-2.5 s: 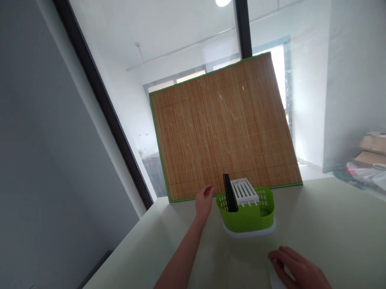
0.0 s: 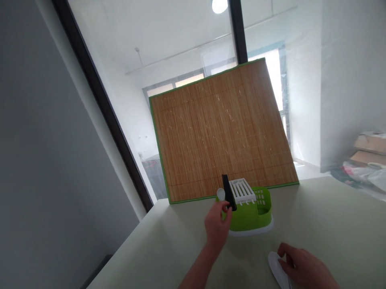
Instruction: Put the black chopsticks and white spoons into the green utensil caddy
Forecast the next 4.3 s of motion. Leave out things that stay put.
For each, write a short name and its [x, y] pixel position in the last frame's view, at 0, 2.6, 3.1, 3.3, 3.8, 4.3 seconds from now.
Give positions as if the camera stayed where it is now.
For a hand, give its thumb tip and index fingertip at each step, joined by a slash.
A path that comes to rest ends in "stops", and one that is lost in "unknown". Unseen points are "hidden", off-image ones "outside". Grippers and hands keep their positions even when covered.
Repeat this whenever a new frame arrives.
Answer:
white plastic spoon: [277, 268] [222, 196] stops
white plastic spoon: hidden hidden [274, 275] [274, 275] [275, 257] [273, 263]
left hand: [229, 211]/[229, 206] [217, 194]/[214, 194] [229, 235]/[231, 235] [240, 246]/[243, 246] [244, 249]/[248, 250] [266, 253]/[268, 246]

